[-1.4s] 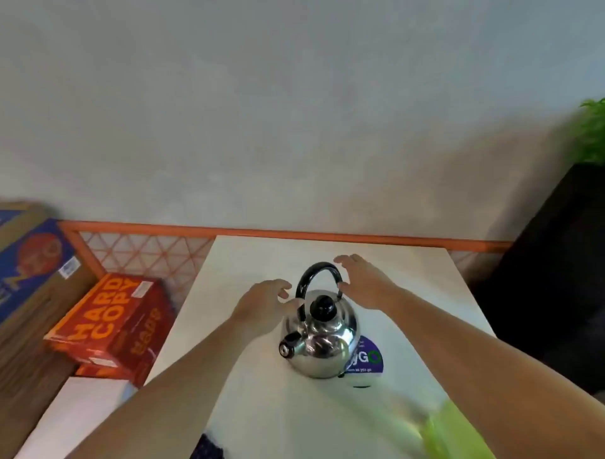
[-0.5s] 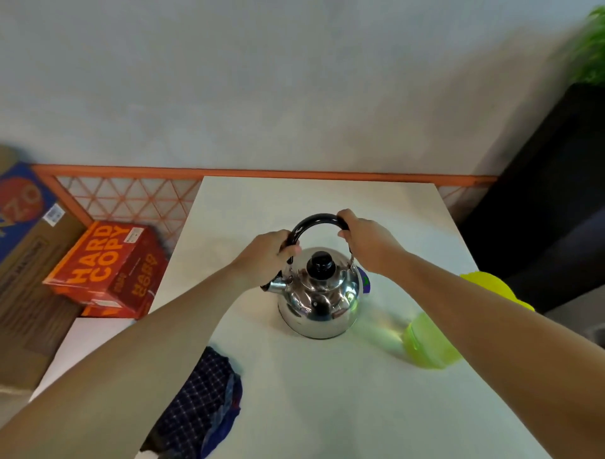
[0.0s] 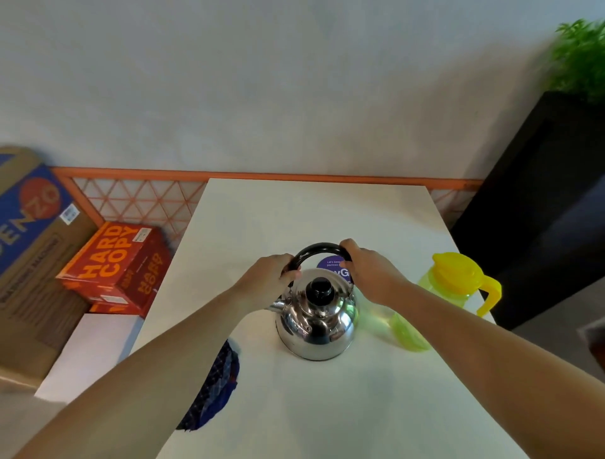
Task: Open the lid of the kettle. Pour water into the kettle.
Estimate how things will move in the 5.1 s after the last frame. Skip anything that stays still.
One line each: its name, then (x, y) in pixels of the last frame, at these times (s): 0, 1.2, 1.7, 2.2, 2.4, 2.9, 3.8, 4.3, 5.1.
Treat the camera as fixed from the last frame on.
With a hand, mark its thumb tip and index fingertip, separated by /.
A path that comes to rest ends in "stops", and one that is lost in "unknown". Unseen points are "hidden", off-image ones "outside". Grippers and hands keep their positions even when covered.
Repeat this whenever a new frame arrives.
steel kettle lid with black knob: (320, 292) (318, 298) (315, 296) (317, 296) (317, 296) (319, 291) (379, 355) stops
right hand: (344, 259)/(343, 252) (336, 261)/(332, 254) (305, 295)/(312, 274) (310, 301)/(320, 285) (310, 302)/(320, 285) (311, 293)/(325, 280) (371, 356)/(391, 345) (367, 359)/(389, 345) (509, 267)/(468, 281)

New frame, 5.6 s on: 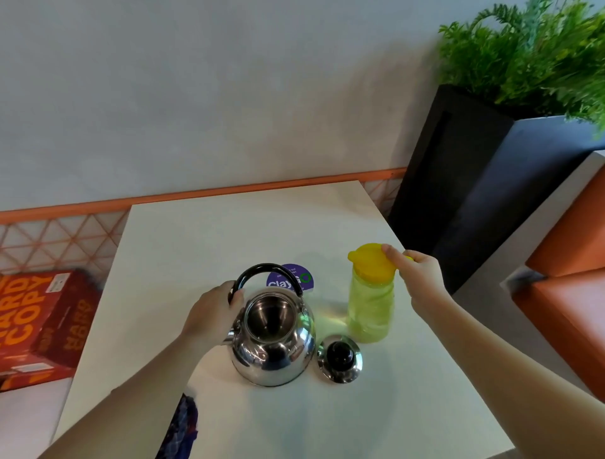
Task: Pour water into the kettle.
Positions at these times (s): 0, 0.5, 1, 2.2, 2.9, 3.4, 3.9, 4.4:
green pitcher with yellow lid and handle: (372, 293) (335, 285) (325, 283) stops
right hand: (383, 246)/(401, 269) (311, 244)/(347, 255) (290, 258)/(328, 256) (285, 263)/(312, 262) (284, 263)/(314, 263) (284, 263)/(313, 263) (284, 265)/(310, 260) (281, 265)/(291, 259)

